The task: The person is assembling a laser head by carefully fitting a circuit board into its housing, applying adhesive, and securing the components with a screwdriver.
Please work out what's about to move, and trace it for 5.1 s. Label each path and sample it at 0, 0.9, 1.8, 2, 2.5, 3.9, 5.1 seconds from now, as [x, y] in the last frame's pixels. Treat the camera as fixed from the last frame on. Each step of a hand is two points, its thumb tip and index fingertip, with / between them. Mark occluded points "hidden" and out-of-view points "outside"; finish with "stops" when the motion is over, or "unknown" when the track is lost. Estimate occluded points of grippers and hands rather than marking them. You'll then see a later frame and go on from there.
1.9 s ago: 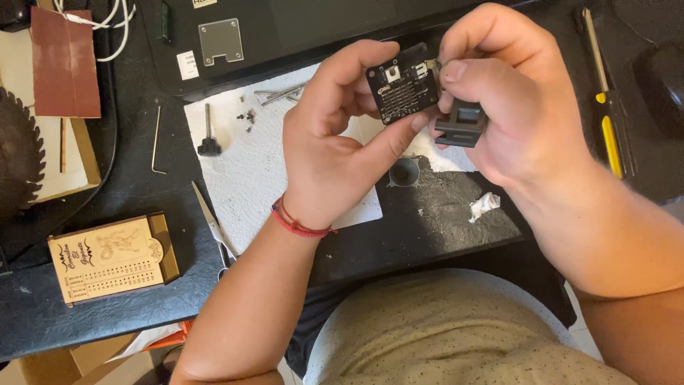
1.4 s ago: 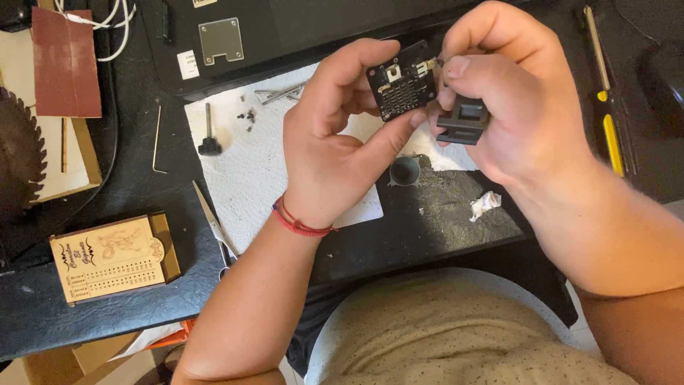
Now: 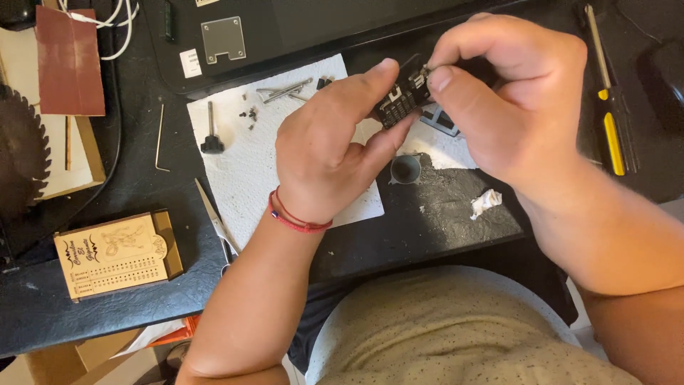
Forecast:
small black circuit board: [404, 94] [385, 73] [352, 51] [341, 62] [294, 57] [369, 86] [368, 72]
black plastic fan housing: [440, 118] [436, 112] [403, 83] [389, 83] [349, 83] [352, 125] [359, 122]
black finned laser module with white plug: hidden hidden hidden hidden hidden [431, 84] [444, 73]
left hand: [410, 116]/[385, 73] [396, 100]/[375, 45] [370, 79]/[321, 18] [353, 77]/[299, 29] [310, 67]/[259, 12] [349, 96]/[377, 62] [348, 85]/[376, 49]
right hand: [435, 66]/[436, 76] [425, 77]/[416, 47] [436, 86]/[388, 38] [435, 80]/[403, 53] [409, 137]/[393, 118] [410, 77]/[410, 86] [429, 46]/[430, 59]

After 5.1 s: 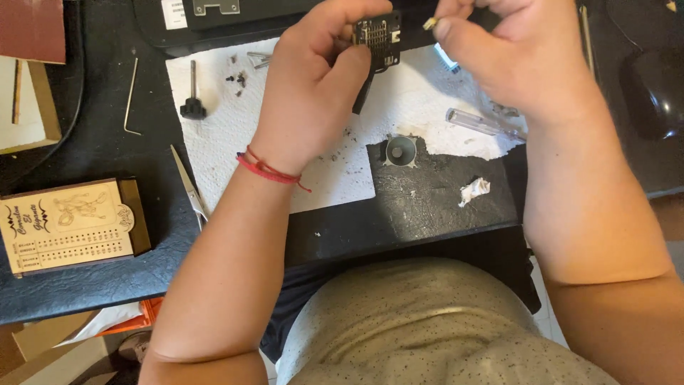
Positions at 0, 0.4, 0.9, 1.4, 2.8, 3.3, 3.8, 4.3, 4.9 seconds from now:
small black circuit board: [377, 41] [388, 45] [393, 53] [394, 62] [396, 58] [396, 58] [397, 69] [398, 76] [386, 73]
black plastic fan housing: [362, 94] hidden hidden hidden [371, 103] [368, 103] [368, 111] [371, 117] [360, 109]
black finned laser module with white plug: [451, 53] [440, 70] [441, 79] [444, 83] [442, 77] [441, 82] [443, 87] [443, 94] [429, 87]
left hand: [355, 53]/[389, 16] [364, 60]/[400, 17] [367, 64]/[407, 28] [370, 68]/[417, 36] [378, 63]/[413, 35] [375, 63]/[412, 31] [374, 76]/[416, 51] [376, 82]/[419, 61] [365, 77]/[404, 67]
right hand: [438, 23]/[439, 37] [431, 39]/[433, 55] [432, 50]/[440, 67] [436, 62]/[433, 68] [436, 58]/[425, 56] [422, 61]/[425, 74] [422, 68]/[431, 83] [426, 78]/[433, 85] [426, 69]/[416, 79]

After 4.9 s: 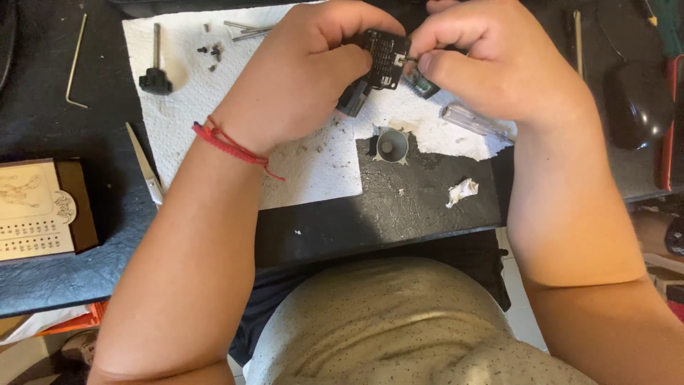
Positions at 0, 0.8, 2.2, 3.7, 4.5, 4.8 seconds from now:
small black circuit board: [386, 59] [380, 59] [388, 62] [398, 49] [393, 42] [394, 44]
black plastic fan housing: [354, 97] [349, 93] [360, 103] [380, 98] [386, 91] [374, 84]
black finned laser module with white plug: [426, 79] [414, 82] [426, 78] [426, 56] [426, 39] [426, 39]
left hand: [362, 61]/[406, 53] [352, 60]/[388, 54] [380, 50]/[401, 49] [378, 50]/[408, 18] [370, 36]/[380, 19] [370, 36]/[384, 14]
right hand: [425, 59]/[413, 70] [423, 53]/[417, 54] [415, 66]/[419, 60] [419, 28]/[433, 33] [384, 74]/[421, 10] [381, 91]/[406, 18]

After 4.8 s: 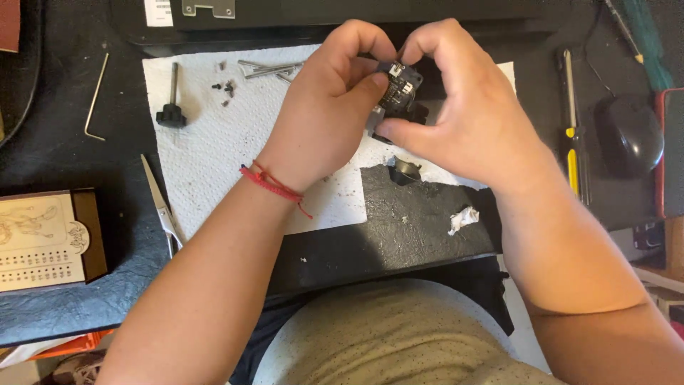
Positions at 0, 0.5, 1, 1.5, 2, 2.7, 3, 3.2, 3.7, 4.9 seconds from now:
small black circuit board: [400, 88] [405, 95] [404, 113] [401, 120] [397, 124] [390, 100] [386, 86] [385, 89] [387, 86] [382, 89]
black plastic fan housing: [381, 124] [396, 141] [414, 159] [411, 166] [405, 172] [396, 147] [395, 140] [388, 139] stops
left hand: [377, 81]/[391, 63] [378, 82]/[396, 76] [378, 142]/[401, 98] [378, 147]/[394, 110] [378, 154]/[389, 114] [378, 104]/[385, 63] [376, 94]/[393, 79] [382, 91]/[402, 70] [381, 72]/[383, 95] [373, 73]/[354, 101]
right hand: [387, 129]/[411, 65] [382, 125]/[416, 72] [390, 145]/[420, 85] [392, 151]/[414, 96] [388, 154]/[412, 97] [382, 138]/[413, 68] [405, 83]/[404, 74] [410, 80]/[412, 72] [407, 85]/[413, 83] [404, 86]/[407, 81]

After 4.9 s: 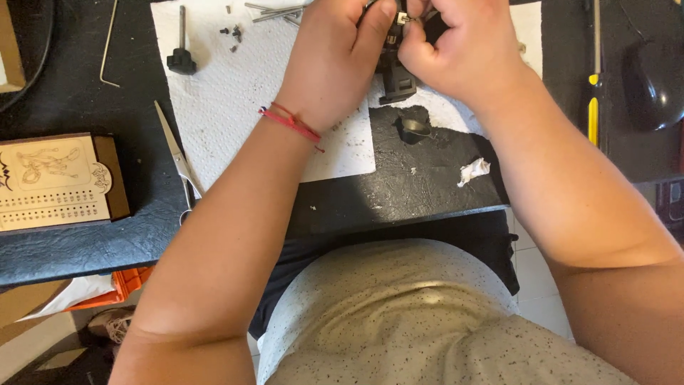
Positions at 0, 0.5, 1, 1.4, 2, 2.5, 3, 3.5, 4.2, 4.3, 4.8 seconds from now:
small black circuit board: [393, 24] [394, 28] [382, 20] [389, 14] [380, 10] [384, 14] [378, 12] [375, 11] [386, 12] [387, 12] [376, 14]
black plastic fan housing: [397, 79] [396, 81] [389, 79] [388, 79] [383, 77] stops
black finned laser module with white plug: [434, 27] [435, 32] [435, 37] [442, 34] [433, 40] stops
left hand: [385, 5]/[364, 38] [385, 2]/[361, 40] outside/[353, 33] outside/[388, 2] outside outside outside outside outside outside outside

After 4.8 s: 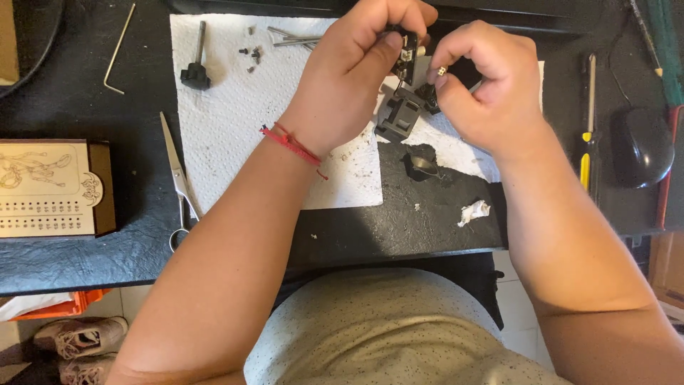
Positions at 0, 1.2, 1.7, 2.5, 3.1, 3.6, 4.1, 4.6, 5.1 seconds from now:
small black circuit board: [404, 56] [405, 56] [414, 63] [410, 64] [409, 62] [386, 75] [423, 75] [379, 69] [362, 71]
black plastic fan housing: [400, 114] [400, 115] [403, 117] [402, 116] [400, 117] [402, 112] [424, 113] [405, 113] [390, 103]
black finned laser module with white plug: [447, 83] [445, 85] [448, 88] [449, 84] [449, 83] [452, 85] [467, 75] [452, 82] [439, 84]
left hand: [392, 41]/[419, 43] [394, 40]/[421, 38] [400, 43]/[424, 51] [400, 46]/[428, 48] [395, 45]/[422, 45] [365, 46]/[389, 48] [390, 69]/[423, 57] [379, 88]/[413, 74] [348, 84]/[347, 73]
right hand: [447, 77]/[437, 73] [443, 74]/[436, 68] [438, 72]/[442, 78] [440, 78]/[438, 75] [442, 74]/[438, 75] [422, 91]/[426, 81] [444, 81]/[446, 76] [442, 83]/[441, 76] unknown

